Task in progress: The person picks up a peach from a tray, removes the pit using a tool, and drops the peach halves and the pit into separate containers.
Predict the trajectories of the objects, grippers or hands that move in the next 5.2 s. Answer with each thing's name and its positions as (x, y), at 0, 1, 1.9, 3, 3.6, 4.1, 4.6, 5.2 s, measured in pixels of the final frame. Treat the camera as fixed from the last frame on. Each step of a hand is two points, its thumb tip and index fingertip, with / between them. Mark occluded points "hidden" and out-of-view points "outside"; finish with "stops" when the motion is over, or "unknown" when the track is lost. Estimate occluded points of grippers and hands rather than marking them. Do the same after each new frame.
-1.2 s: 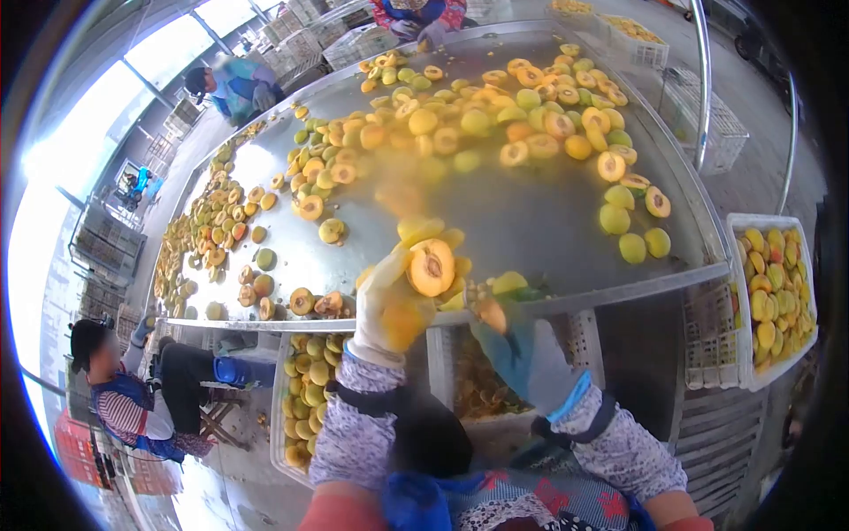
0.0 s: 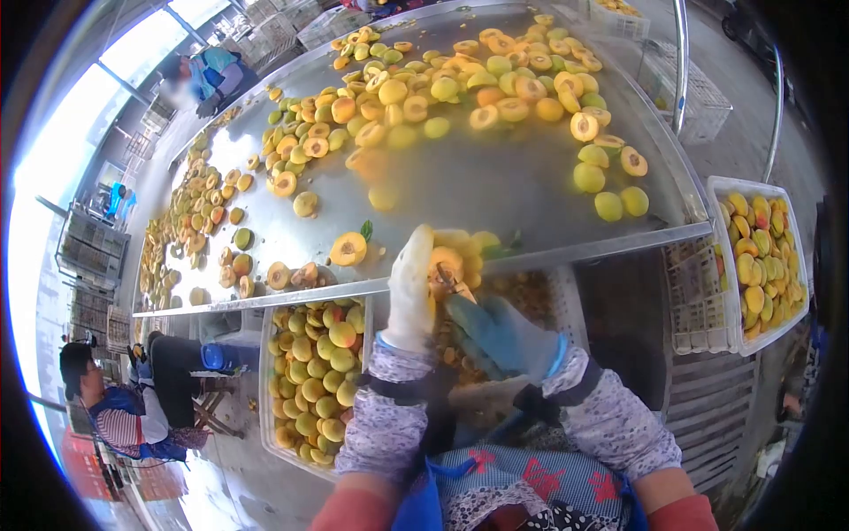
pitting knife: (460, 288) (492, 329) (463, 324) (454, 296) (486, 313) (505, 324) (496, 325) (482, 326)
yellow peach half: (444, 269) (335, 314) hidden hidden hidden hidden hidden hidden
yellow peach half: (349, 248) (349, 248) (351, 243) (434, 277) (451, 268) (332, 298) hidden hidden
left hand: (428, 235)/(456, 238) (301, 295)/(319, 289) (344, 248)/(328, 227) (430, 260)/(422, 245) (409, 256)/(449, 268) (284, 299)/(298, 291) (288, 426)/(279, 422) (345, 252)/(329, 232)
right hand: (453, 301)/(455, 331) (494, 338)/(505, 326) (466, 342)/(479, 325) (440, 309)/(451, 307) (444, 318)/(466, 359) (499, 331)/(513, 315) (493, 326)/(496, 301) (486, 342)/(496, 327)

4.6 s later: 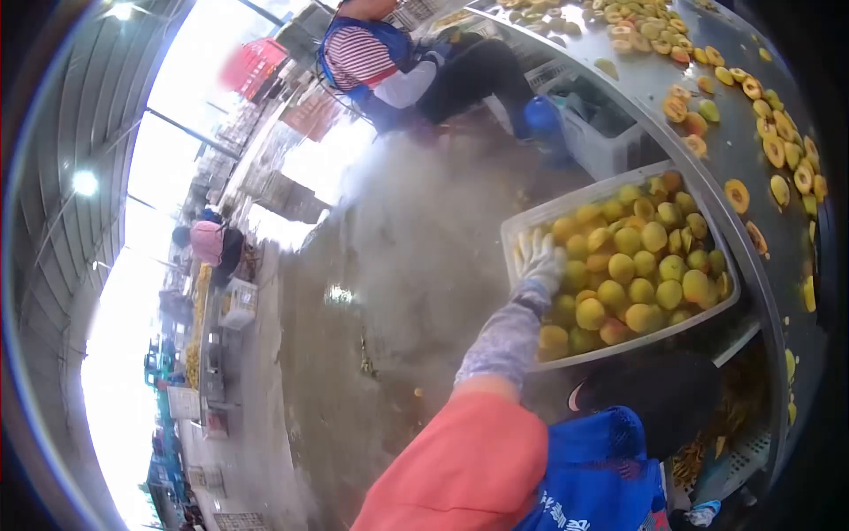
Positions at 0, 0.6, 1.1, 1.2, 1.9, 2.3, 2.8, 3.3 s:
pitting knife: (736, 452) (746, 452) hidden hidden hidden hidden (772, 444) (746, 449)
yellow peach half: (809, 293) (809, 293) hidden hidden (794, 379) hidden (785, 401) (660, 223)
right hand: (726, 441)/(741, 433) (737, 464)/(741, 461) unknown

